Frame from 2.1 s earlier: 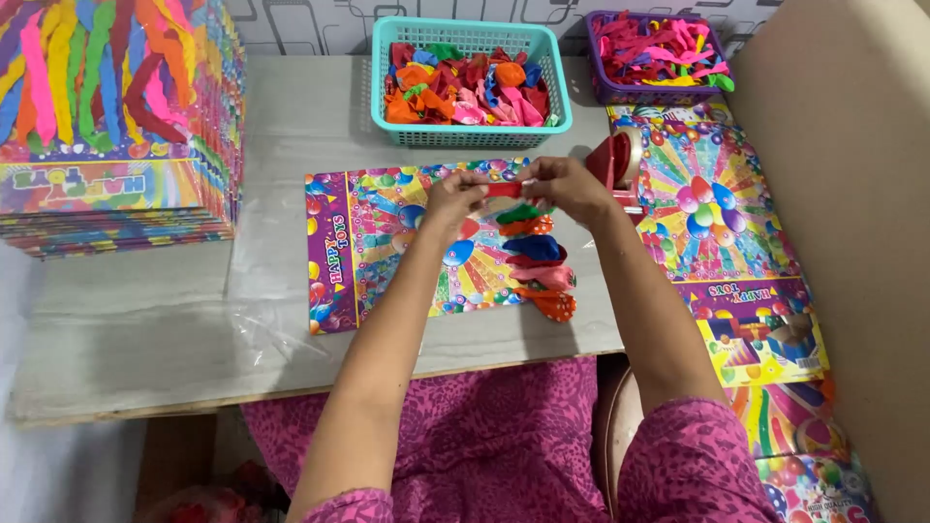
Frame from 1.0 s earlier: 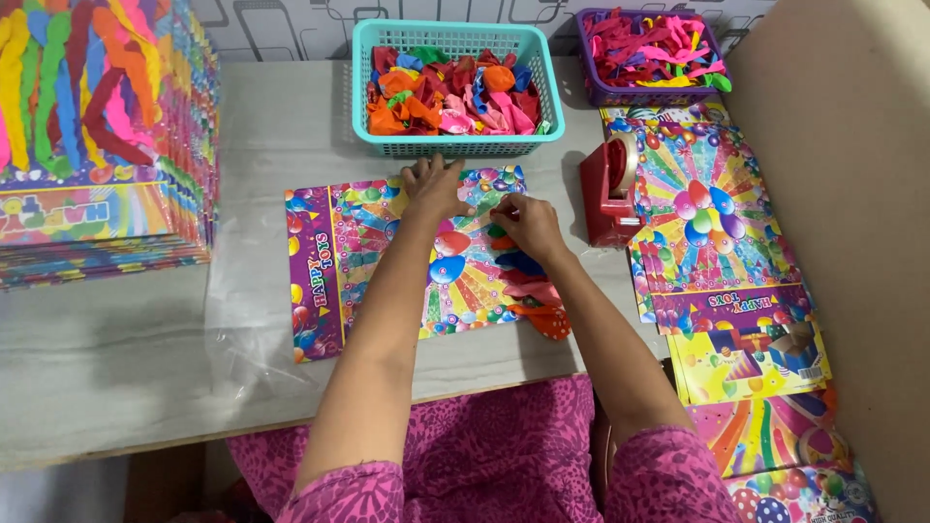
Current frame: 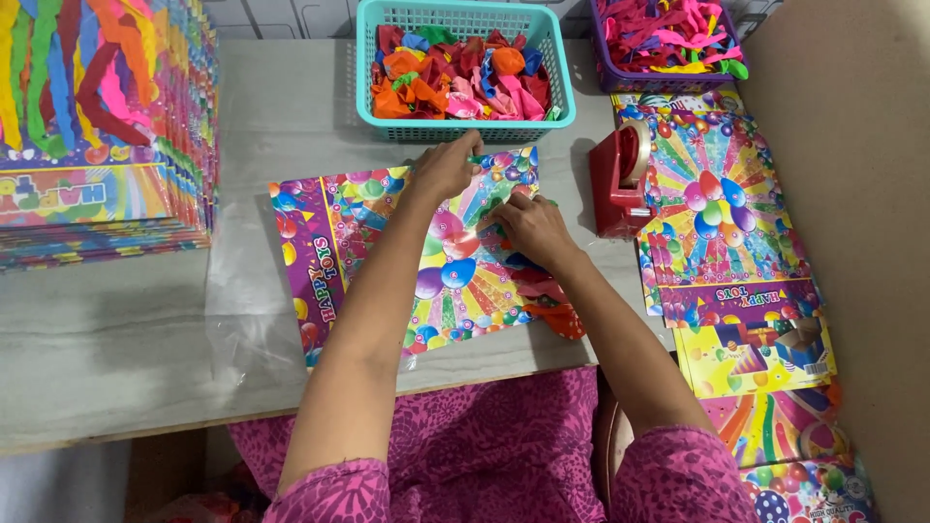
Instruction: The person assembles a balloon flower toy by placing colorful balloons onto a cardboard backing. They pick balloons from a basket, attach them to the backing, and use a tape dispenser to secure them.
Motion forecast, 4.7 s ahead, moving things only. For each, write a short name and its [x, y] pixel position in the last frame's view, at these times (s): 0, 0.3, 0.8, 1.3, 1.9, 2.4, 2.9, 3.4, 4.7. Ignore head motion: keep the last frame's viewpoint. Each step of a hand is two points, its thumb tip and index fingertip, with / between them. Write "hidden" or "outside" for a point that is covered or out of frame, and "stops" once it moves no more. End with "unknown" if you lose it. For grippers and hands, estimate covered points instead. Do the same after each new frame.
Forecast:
left hand: [478, 169]/[476, 159] [482, 173]/[481, 164] [485, 168]/[487, 160] [486, 171]/[488, 164] [489, 168]/[492, 161] [481, 168]/[484, 161] [466, 178]/[470, 163] [463, 211]/[457, 186] [443, 108]/[448, 62]
right hand: [494, 216]/[494, 219] [496, 224]/[496, 225] [500, 218]/[497, 218] [499, 219]/[502, 215] [496, 218]/[499, 215] [517, 223]/[516, 212] [540, 187]/[528, 174] [506, 213]/[509, 185] [491, 76]/[495, 82]

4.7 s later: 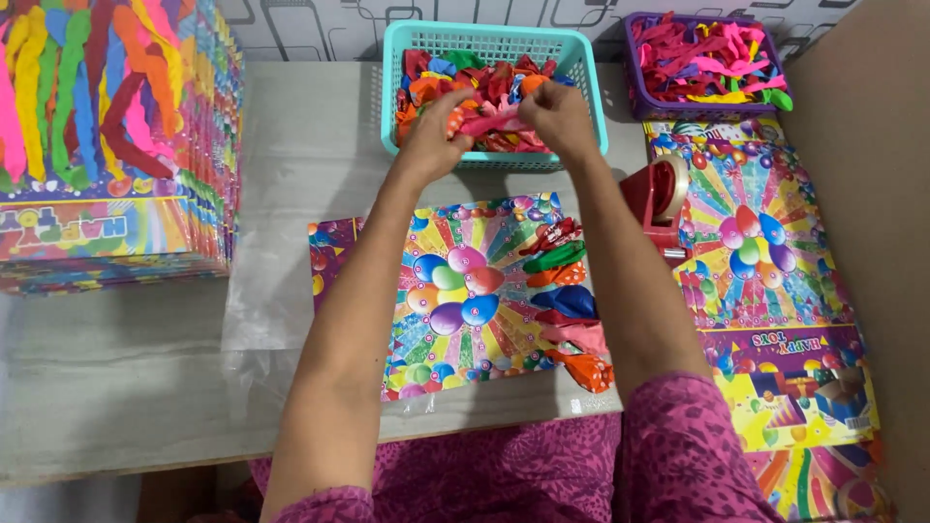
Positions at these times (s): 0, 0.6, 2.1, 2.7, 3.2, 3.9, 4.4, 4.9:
bright pink balloon: [494, 122] [573, 228] [544, 248] hidden hidden [550, 240] [541, 240] [541, 240]
left hand: [469, 139]/[475, 92] [506, 215]/[510, 206] [519, 212]/[528, 192] [518, 212]/[528, 191] [515, 214]/[526, 202] [501, 207]/[510, 188] [427, 139]/[446, 116] [426, 140]/[422, 130]
right hand: [520, 107]/[524, 114] [595, 209]/[594, 205] [532, 240]/[539, 236] [526, 248]/[530, 244] [531, 250]/[531, 248] [571, 220]/[562, 209] [541, 142]/[520, 130] [476, 132]/[474, 112]

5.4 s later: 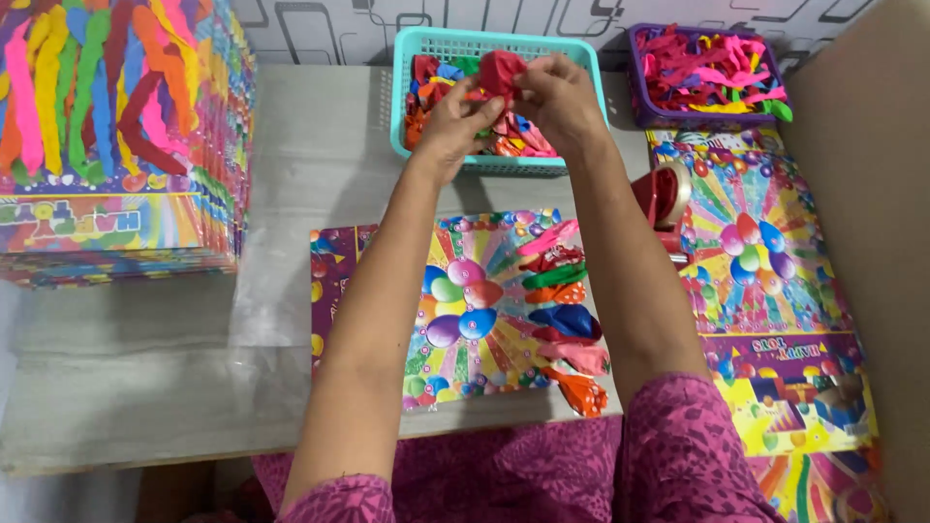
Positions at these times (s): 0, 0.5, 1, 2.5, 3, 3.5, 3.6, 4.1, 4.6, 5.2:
colorful Happy Toys backing card: [440, 311] [440, 311] [440, 311] [437, 308] [440, 313] [442, 309] [441, 309] [442, 311] [436, 322] [440, 332]
plain red balloon: [501, 74] [549, 210] [533, 219] [534, 239] [534, 228] [531, 234] [532, 238] [538, 238] hidden hidden
left hand: [503, 101]/[491, 76] [515, 208]/[510, 198] [519, 191]/[518, 188] [501, 208]/[509, 206] [509, 226]/[512, 213] [513, 220]/[517, 210] [515, 220]/[517, 208] [515, 224]/[517, 212] [515, 226]/[516, 216] [517, 237]/[518, 227]
right hand: [514, 78]/[534, 77] [572, 211]/[575, 203] [541, 234]/[542, 218] [545, 239]/[533, 217] [536, 237]/[538, 229] [531, 240]/[528, 225] [531, 241]/[529, 232] [529, 241]/[533, 224] [525, 251]/[522, 245] [531, 258]/[529, 255]

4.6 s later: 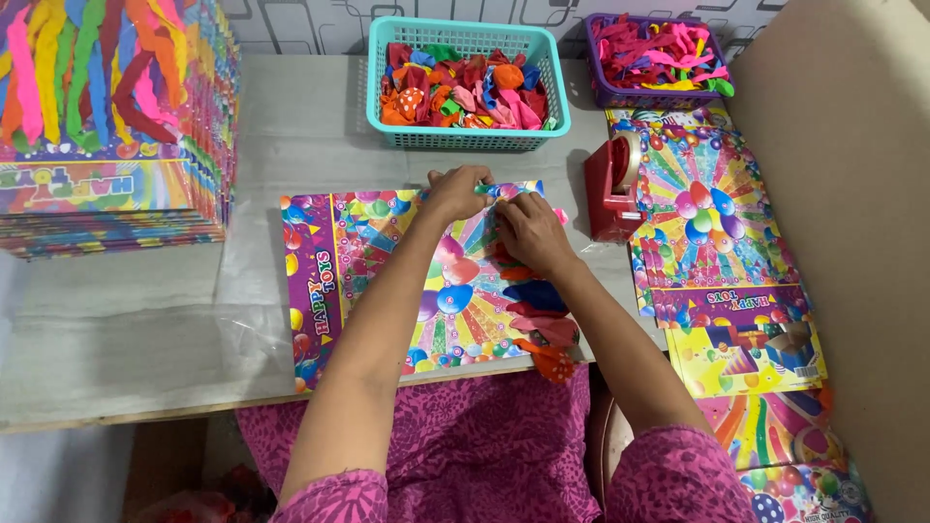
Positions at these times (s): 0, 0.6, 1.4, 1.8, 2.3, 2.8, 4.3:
colorful Happy Toys backing card: [417, 283] [420, 292] [420, 288] [424, 288] [420, 289] [412, 284] [416, 229]
plain red balloon: hidden hidden [510, 216] [512, 220] [510, 222] [518, 218] [518, 165]
orange polka-dot balloon: [551, 362] [551, 362] [551, 362] [551, 362] [551, 362] [551, 362] [527, 315]
left hand: [490, 199]/[491, 190] [492, 208]/[492, 199] [493, 203]/[495, 195] [491, 203]/[496, 196] [496, 207]/[499, 200] [484, 202]/[488, 193] [469, 247]/[466, 217]
right hand: [499, 218]/[496, 212] [505, 225]/[502, 222] [502, 225]/[502, 209] [504, 218]/[502, 212] [503, 222]/[500, 213] [546, 197]/[534, 202] [524, 324]/[525, 301]

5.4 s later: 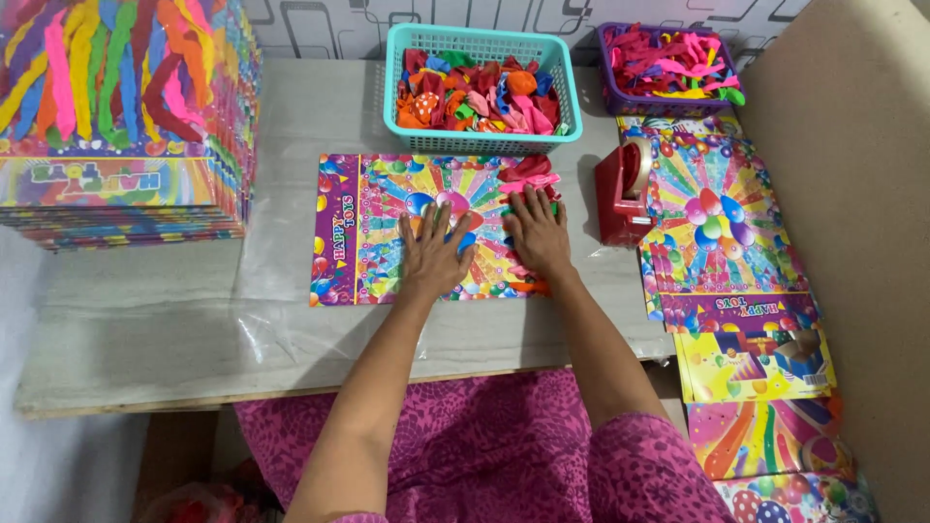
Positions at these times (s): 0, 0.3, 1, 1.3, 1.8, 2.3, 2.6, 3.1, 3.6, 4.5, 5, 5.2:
colorful Happy Toys backing card: [429, 228] [430, 227] [430, 227] [430, 227] [430, 227] [430, 227] [430, 227] [430, 227] [429, 255] [433, 258] stops
light pink balloon: hidden hidden [481, 103] [481, 103] [483, 99] [500, 76] [521, 140] [513, 190] [524, 183] hidden hidden hidden
left hand: [473, 247]/[469, 216] [473, 246]/[469, 214] [470, 241]/[469, 214] [456, 177]/[460, 167] [436, 102]/[450, 79] [480, 156]/[487, 146] [503, 165]/[502, 153] [483, 186]/[480, 157] [503, 204]/[496, 174] [500, 178]/[506, 179] stops
right hand: [506, 216]/[511, 193] [535, 211]/[533, 192] [537, 211]/[532, 193] [560, 149]/[559, 148] [498, 103]/[492, 92] [512, 67]/[518, 73] [535, 139]/[545, 125] [510, 197]/[502, 184] [535, 187]/[529, 183] [515, 178]/[515, 178] [515, 183]/[516, 183] [517, 186]/[517, 182]

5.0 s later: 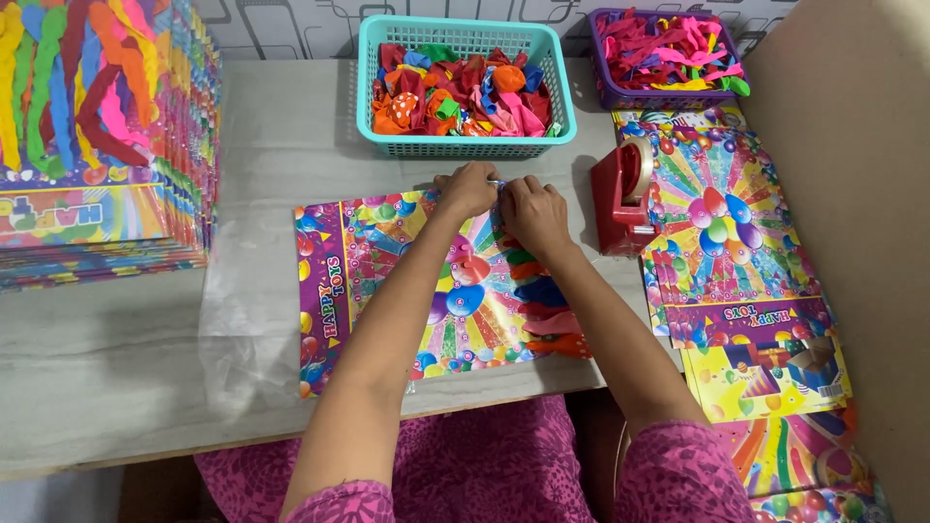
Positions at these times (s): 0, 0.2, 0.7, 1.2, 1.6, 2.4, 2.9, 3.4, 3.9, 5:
colorful Happy Toys backing card: [426, 285] [424, 286] [425, 289] [427, 294] [428, 296] [423, 283] [428, 283] [434, 284] [438, 288] [442, 246]
left hand: [494, 184]/[500, 184] [494, 186]/[499, 186] [493, 188]/[502, 188] [490, 193]/[501, 195] [489, 191]/[501, 190] [485, 189]/[491, 171] [445, 233]/[441, 204] [338, 257]/[316, 226] [323, 250]/[302, 223] [438, 242]/[430, 213]
right hand: [506, 193]/[507, 193] [508, 196]/[508, 192] [509, 199]/[508, 193] [507, 207]/[503, 201] [504, 204]/[512, 195] [551, 188]/[546, 175] [490, 228]/[495, 200] [529, 226]/[558, 200] [528, 219]/[560, 198] [484, 236]/[501, 203]

